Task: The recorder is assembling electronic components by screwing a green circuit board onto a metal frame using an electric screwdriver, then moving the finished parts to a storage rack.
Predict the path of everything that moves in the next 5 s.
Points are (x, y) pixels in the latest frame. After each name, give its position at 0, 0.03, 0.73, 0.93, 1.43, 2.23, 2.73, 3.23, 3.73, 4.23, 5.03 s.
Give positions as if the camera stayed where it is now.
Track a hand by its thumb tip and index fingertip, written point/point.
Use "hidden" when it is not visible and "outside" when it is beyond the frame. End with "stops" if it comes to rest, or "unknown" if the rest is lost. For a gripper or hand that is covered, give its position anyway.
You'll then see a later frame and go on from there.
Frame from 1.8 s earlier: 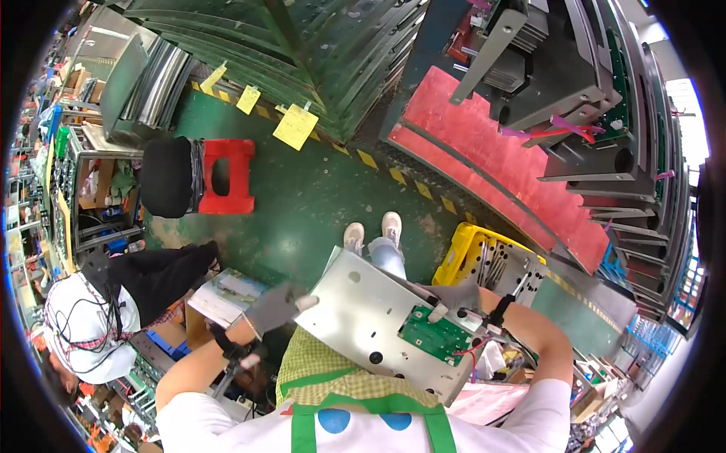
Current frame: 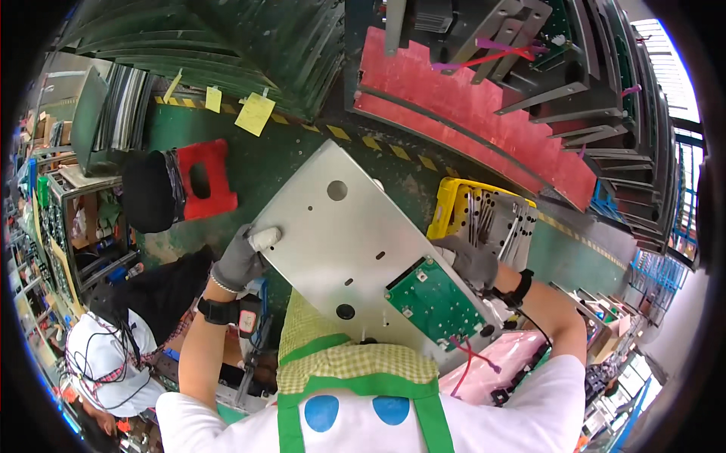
metal frame with mounted green circuit board: (369, 258) (367, 259) (390, 212) (394, 196) (414, 179) (405, 71) (400, 68) (392, 72) (387, 74) (417, 86) (376, 83)
left hand: (276, 234)/(286, 223) (276, 234)/(286, 222) (368, 223)/(373, 217) (378, 201)/(382, 190) (389, 164)/(386, 167) (282, 290)/(283, 291) (306, 280)/(308, 278) (306, 286)/(308, 283) (304, 281)/(306, 279) (310, 290)/(311, 287) (364, 190)/(365, 187)
right hand: (434, 261)/(425, 242) (433, 265)/(424, 246) (453, 196)/(429, 204) (456, 204)/(426, 200) (452, 196)/(434, 186) (408, 38)/(417, 43) (407, 42)/(418, 47) (396, 56)/(410, 56) (383, 59)/(398, 58) (431, 85)/(443, 81) (380, 52)/(406, 46)

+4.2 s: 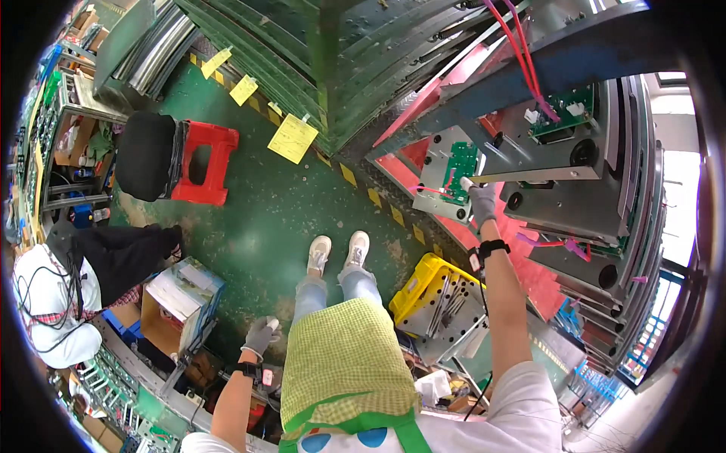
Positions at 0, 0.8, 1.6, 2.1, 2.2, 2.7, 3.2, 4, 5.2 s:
metal frame with mounted green circuit board: (449, 172) (416, 157) (419, 155) (415, 155) (418, 155) (425, 154) (420, 149) (424, 149) hidden
left hand: (273, 323)/(275, 319) (365, 256)/(365, 252) (425, 189)/(404, 163) (373, 217)/(349, 185) (336, 239)/(318, 215) (266, 361)/(262, 356) (270, 390)/(267, 384) (282, 383)/(281, 376) (291, 417)/(296, 412)
right hand: (463, 177)/(474, 177) (433, 129)/(458, 132) (438, 138)/(444, 144) (433, 135)/(445, 136) (439, 135)/(445, 133) (440, 136)/(448, 132) (439, 138)/(452, 129) (443, 135)/(455, 127) (278, 278)/(277, 276)

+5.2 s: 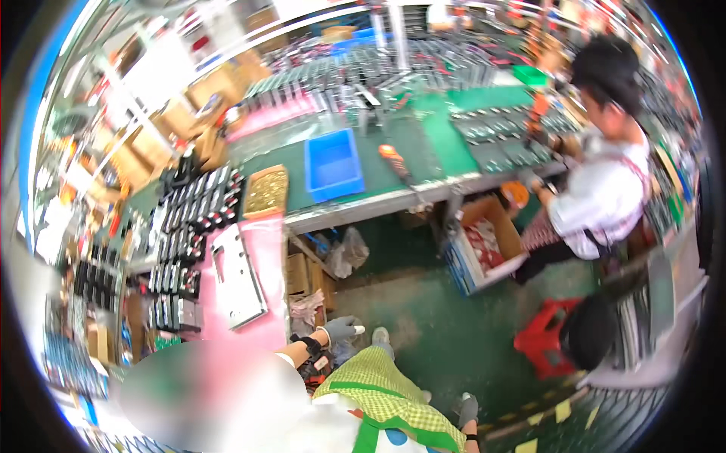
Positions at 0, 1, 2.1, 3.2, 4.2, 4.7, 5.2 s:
silver metal frame with rectangular cutout: (238, 275) hidden (315, 153) (324, 200) (321, 194) (314, 187) (314, 187)
left hand: (363, 329)/(359, 327) (274, 204)/(263, 190) (321, 173)/(335, 146) (334, 214)/(347, 186) (333, 209)/(343, 184) (332, 207)/(319, 177) (214, 356)/(196, 369)
right hand: (465, 394)/(464, 391) (411, 258)/(416, 258) (358, 126)/(347, 134) (360, 144)/(361, 142) (360, 144)/(364, 148) (371, 138)/(372, 139) (315, 148)/(321, 137)

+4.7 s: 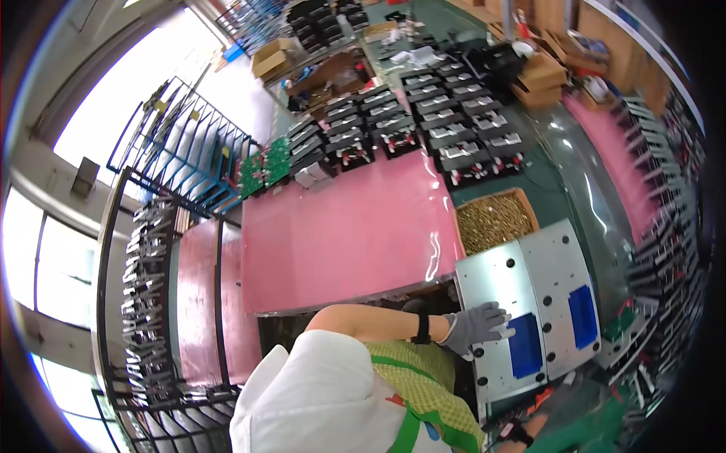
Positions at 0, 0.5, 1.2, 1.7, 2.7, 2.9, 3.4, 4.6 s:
green circuit board with red wires: (278, 170) (278, 170) (285, 174) (294, 206) (346, 258) (402, 285) (526, 347) (533, 341)
green circuit board with red wires: (276, 157) (276, 157) (276, 157) (276, 157) (281, 210) (289, 226) (385, 224) (533, 311)
left hand: (467, 356)/(512, 335) (291, 215)/(272, 200) (274, 174)/(271, 162) (295, 209)/(299, 212) (279, 202)/(280, 210) (276, 208)/(275, 217) (359, 199)/(353, 209) (540, 279)/(540, 294)
right hand: (575, 373)/(579, 367) (545, 343)/(567, 340) (492, 320)/(510, 309) (378, 276)/(394, 262) (354, 284)/(358, 274) (403, 321)/(414, 314) (518, 377)/(526, 371) (516, 366)/(551, 344)

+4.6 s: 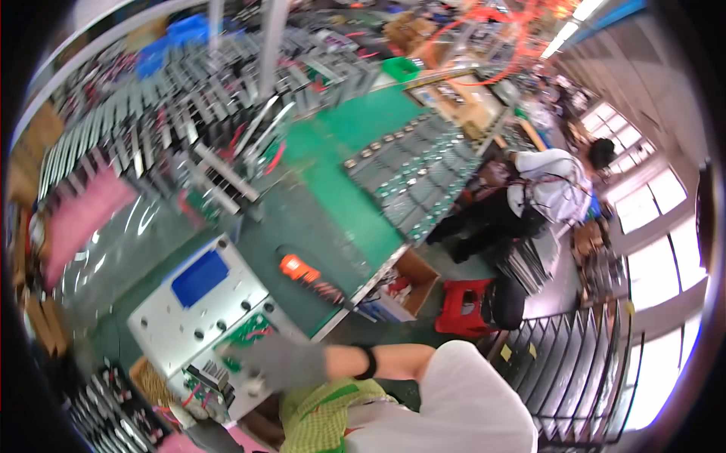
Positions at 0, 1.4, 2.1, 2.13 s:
green circuit board with red wires: (209, 383) (184, 324) (191, 282) (192, 282)
left hand: (179, 404)/(191, 393) (250, 356)/(217, 337) (216, 333)/(198, 322) (216, 334)/(199, 322)
right hand: (263, 378)/(227, 347) (229, 328)/(220, 320) (218, 261)/(221, 262) (218, 261)/(221, 263)

